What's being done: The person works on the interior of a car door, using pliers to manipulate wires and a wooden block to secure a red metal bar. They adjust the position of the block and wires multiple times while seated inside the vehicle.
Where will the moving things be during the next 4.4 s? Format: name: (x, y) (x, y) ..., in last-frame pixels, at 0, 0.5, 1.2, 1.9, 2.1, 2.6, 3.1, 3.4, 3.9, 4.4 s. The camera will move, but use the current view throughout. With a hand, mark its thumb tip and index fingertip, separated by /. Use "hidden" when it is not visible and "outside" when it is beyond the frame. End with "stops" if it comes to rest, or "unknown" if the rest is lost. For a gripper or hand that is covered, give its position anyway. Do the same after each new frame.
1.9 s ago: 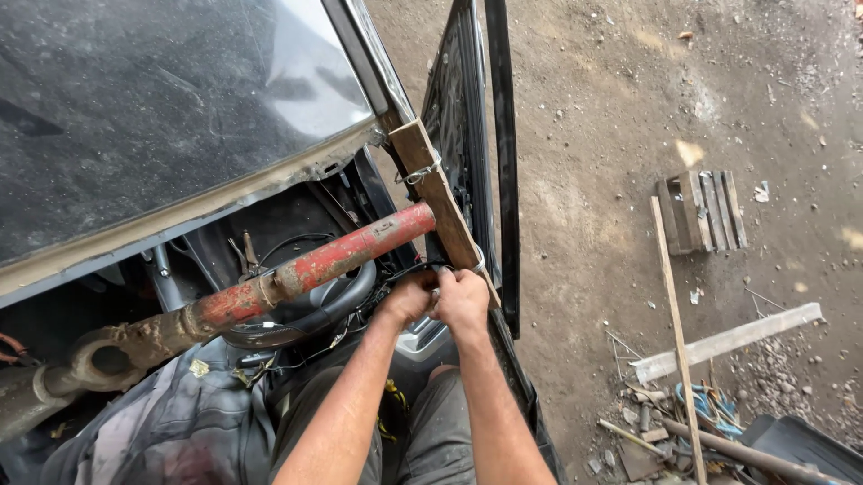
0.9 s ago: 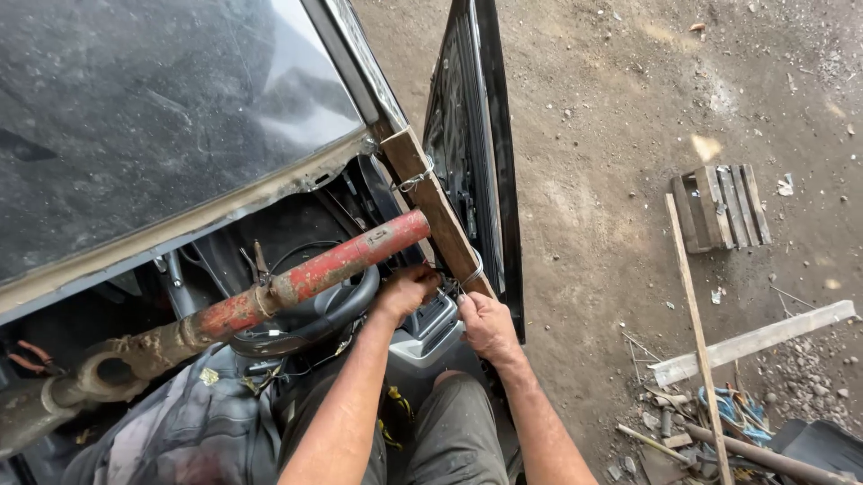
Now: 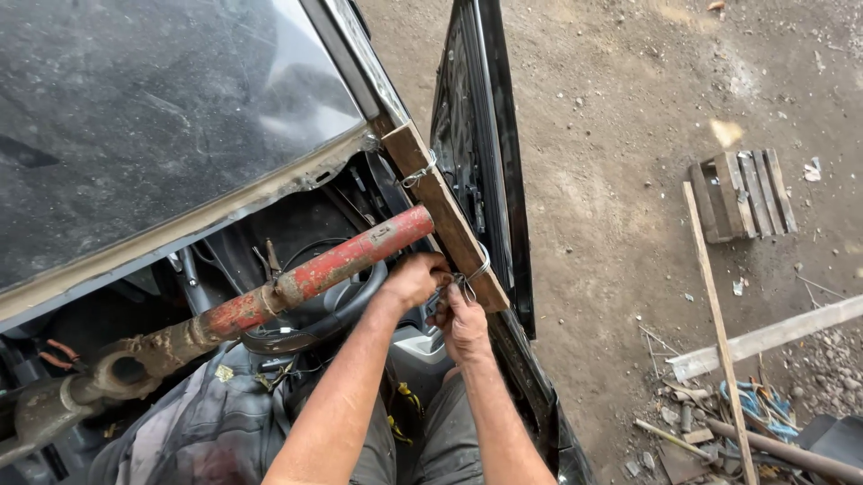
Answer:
twisted silver tie wire: (471, 276) (471, 278) (481, 255) (476, 278) (475, 279) (491, 267) (478, 277) (477, 281) stops
left hand: (448, 277)/(451, 271) (453, 289)/(451, 286) (464, 302)/(464, 300) (460, 262)/(456, 273) (454, 267)/(457, 273) (458, 287)/(462, 294) (450, 286)/(444, 271) (458, 271)/(454, 269) (448, 271)/(452, 270) (448, 295)/(448, 291)
right hand: (456, 285)/(446, 293) (471, 290)/(461, 309) (446, 274)/(454, 283) (459, 295)/(456, 312) (466, 296)/(465, 314) (453, 269)/(453, 293) (472, 312)/(467, 323) (462, 288)/(447, 285) (464, 285)/(449, 298) (452, 293)/(445, 309)

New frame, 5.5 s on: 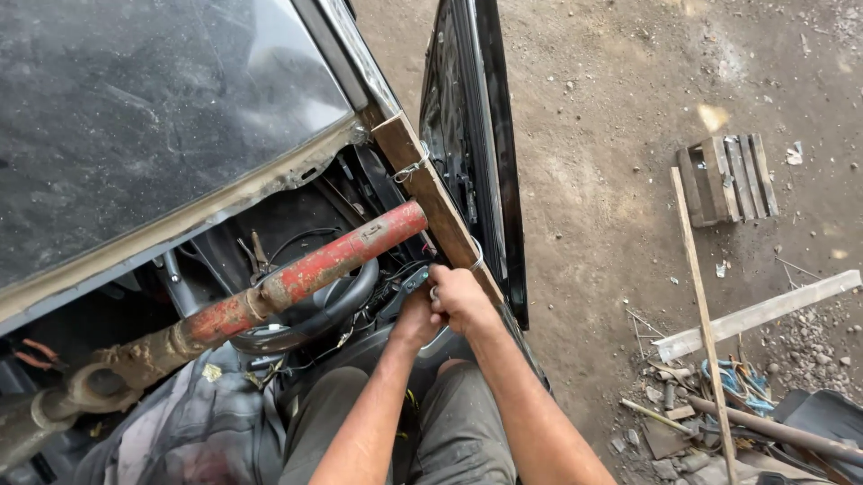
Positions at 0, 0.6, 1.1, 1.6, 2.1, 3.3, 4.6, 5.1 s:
twisted silver tie wire: (473, 265) (479, 254) (471, 280) (467, 276) (475, 277) (479, 292) stops
left hand: (449, 302)/(450, 291) (450, 295)/(451, 290) (453, 277)/(443, 277) (442, 279)/(439, 282) (446, 324)/(442, 315) (444, 286)/(429, 265) (438, 334)/(441, 334) (433, 310)/(436, 296)
right hand: (432, 269)/(437, 286) (442, 264)/(453, 293) (451, 287)/(434, 289) (453, 296)/(442, 310) (433, 282)/(430, 294) (459, 305)/(455, 314) stops

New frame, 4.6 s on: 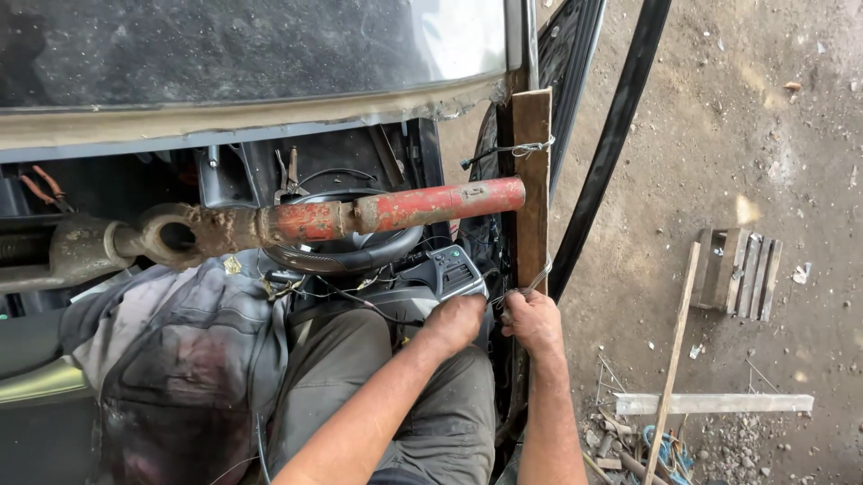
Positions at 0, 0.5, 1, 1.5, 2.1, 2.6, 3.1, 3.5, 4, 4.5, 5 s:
twisted silver tie wire: (535, 282) (534, 283) (536, 292) (535, 287) (532, 295) (529, 300) (535, 299) (536, 299) (534, 286) (530, 241) (530, 262)
left hand: (478, 308)/(478, 310) (479, 285)/(485, 273) (489, 300)/(488, 300) (491, 248)/(482, 249) (495, 267)/(493, 281) (513, 259)/(513, 271) (509, 263)/(509, 274) (510, 269)/(502, 285) (515, 258)/(502, 276) (499, 276)/(505, 275) (491, 216)/(490, 209)
right hand: (511, 291)/(504, 301) (513, 289)/(504, 297) (526, 290)/(514, 289) (519, 290)/(508, 293) (512, 294)/(505, 296) (511, 298)/(501, 298) (517, 299)/(506, 297) (517, 294)/(504, 290) (515, 289)/(503, 293) (515, 245)/(500, 243) (506, 258)/(495, 265)

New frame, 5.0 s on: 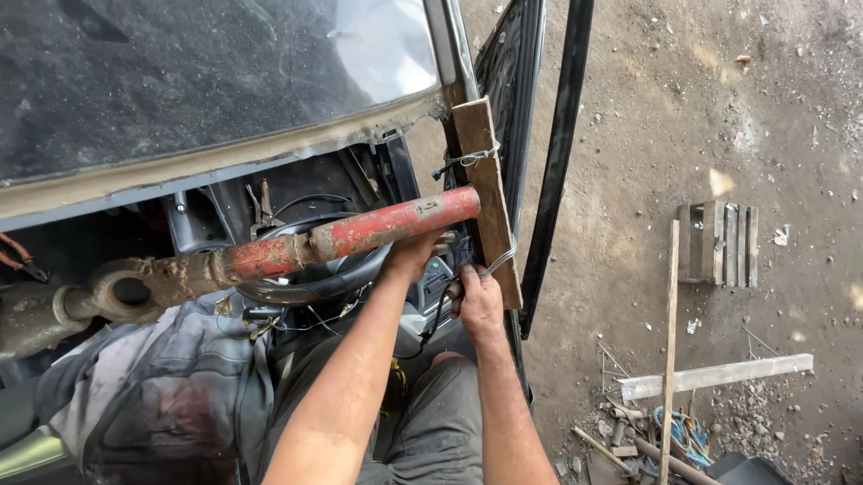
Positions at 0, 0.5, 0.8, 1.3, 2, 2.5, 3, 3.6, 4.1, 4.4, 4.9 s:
twisted silver tie wire: (492, 267) (493, 262) (495, 277) (489, 278) (495, 286) (495, 289) (499, 288) (498, 289) (497, 293) (494, 295) (495, 285)
left hand: (449, 226)/(449, 219) (465, 263)/(461, 265) (461, 255)/(458, 253) (462, 257)/(456, 264) (480, 291)/(472, 283) (465, 286)/(473, 289) (487, 284)/(486, 294) (484, 280)/(488, 283) (480, 283)/(485, 282) (480, 282)/(480, 285) (470, 292)/(481, 281)
right hand: (467, 267)/(458, 275) (451, 263)/(460, 266) (456, 274)/(456, 270) (484, 282)/(476, 276) (482, 287)/(469, 292) (482, 291)/(472, 305) (485, 289)/(469, 303) (483, 291)/(468, 294) (489, 304)/(483, 296) (495, 305)/(489, 296) (497, 294)/(485, 291)

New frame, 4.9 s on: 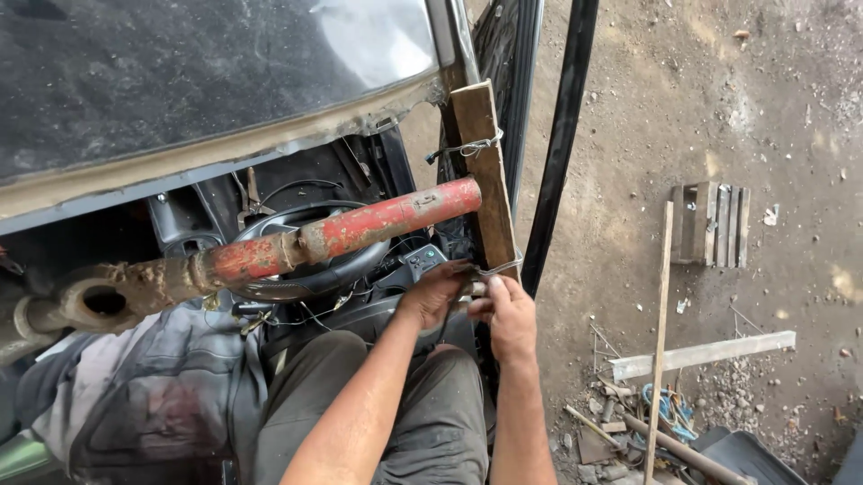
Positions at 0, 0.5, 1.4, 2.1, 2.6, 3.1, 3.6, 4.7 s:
twisted silver tie wire: (494, 271) (490, 255) (484, 244) (504, 241) (491, 245) (491, 245) (486, 244) (494, 249)
yellow and black pliers: (390, 365) (390, 365) (390, 365) (390, 365) (420, 353) (447, 342) (460, 343) (444, 321)
left hand: (468, 279)/(478, 266) (474, 269)/(482, 270) (487, 241)/(489, 247) (497, 245)/(495, 251) (491, 252)/(493, 259) (490, 255)/(493, 261) (475, 267)/(463, 288) (450, 283)/(454, 296)
right hand: (496, 280)/(483, 277) (493, 256)/(481, 272) (468, 323)/(464, 331) (426, 354)/(432, 343) (382, 356)/(389, 340) (449, 350)/(442, 351) (475, 331)/(470, 345) (464, 311)/(455, 318)

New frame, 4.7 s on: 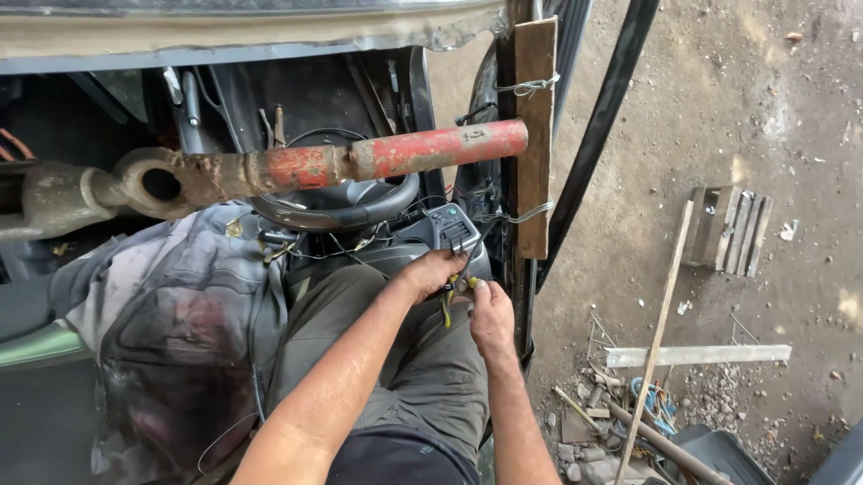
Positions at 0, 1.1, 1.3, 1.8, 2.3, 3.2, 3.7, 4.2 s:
yellow and black pliers: (456, 290) (556, 237) (807, 41) outside (529, 313) (464, 347) (483, 336) (500, 296)
left hand: (466, 253)/(468, 266) (456, 248)/(451, 266) (452, 254)/(446, 269) (463, 254)/(451, 268) (454, 232)/(457, 228) (495, 248)/(489, 229) (508, 222)/(509, 219) (511, 217)/(509, 213)
right hand: (478, 281)/(467, 288) (584, 237)/(572, 228) (828, 85)/(841, 36) outside (539, 301)/(516, 290) (461, 335)/(456, 341) (472, 327)/(475, 334) (501, 294)/(493, 288)

